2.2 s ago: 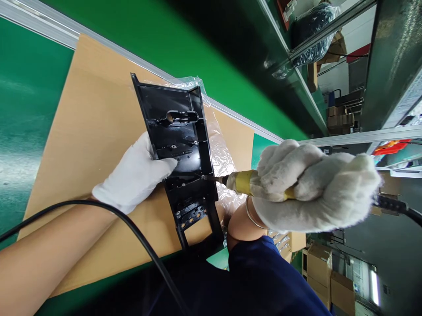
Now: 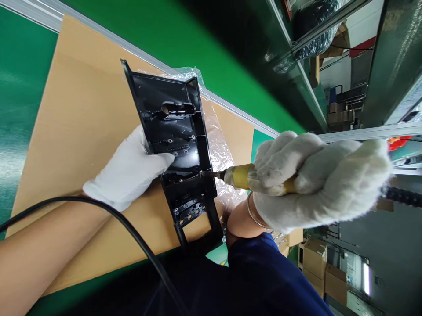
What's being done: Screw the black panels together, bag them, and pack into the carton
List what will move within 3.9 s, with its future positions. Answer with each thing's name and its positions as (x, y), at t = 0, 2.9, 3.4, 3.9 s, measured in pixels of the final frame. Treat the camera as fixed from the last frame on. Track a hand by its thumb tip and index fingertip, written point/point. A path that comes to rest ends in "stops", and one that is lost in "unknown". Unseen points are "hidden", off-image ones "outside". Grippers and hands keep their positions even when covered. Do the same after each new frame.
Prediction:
black plastic panel: (179, 160) hidden hidden (217, 198)

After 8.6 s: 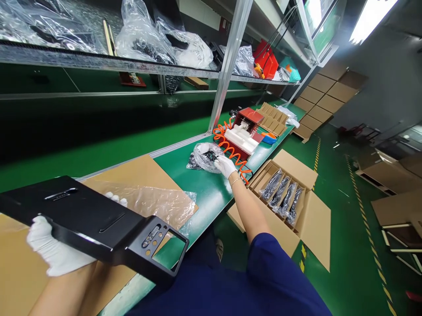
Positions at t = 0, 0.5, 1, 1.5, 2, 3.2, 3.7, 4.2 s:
black plastic panel: hidden hidden hidden (123, 230) (119, 233) (123, 229) (132, 225) (129, 226)
small black insert: hidden hidden hidden (116, 186) (68, 183) (76, 180) (85, 181) hidden
right hand: (217, 158)/(217, 156) (223, 153)/(217, 154) (199, 161)/(201, 158) (117, 189)/(118, 181) (67, 188)/(75, 176) (70, 179)/(98, 175) (85, 175)/(101, 166) (57, 182)/(76, 173)

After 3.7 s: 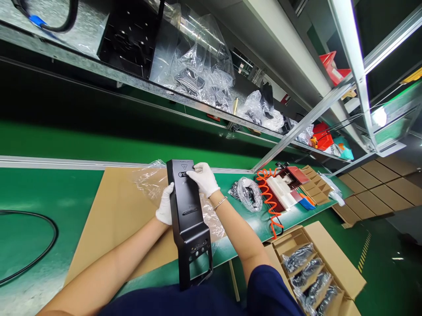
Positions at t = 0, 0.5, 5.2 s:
black plastic panel: (189, 219) (189, 219) (299, 205)
right hand: (187, 170)/(195, 169) (180, 170)/(183, 167) (241, 235)/(239, 229)

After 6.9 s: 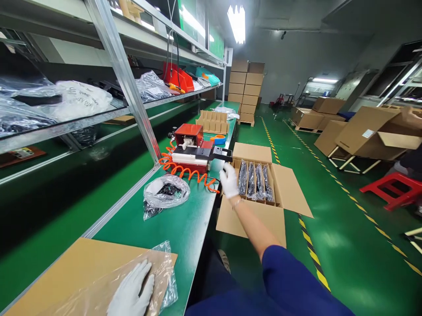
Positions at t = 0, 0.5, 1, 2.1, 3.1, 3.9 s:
black plastic panel: (206, 153) (216, 151) (225, 150) (118, 267) outside outside
left hand: (149, 278)/(150, 267) (148, 276)/(147, 266) (150, 277)/(151, 266) outside unknown

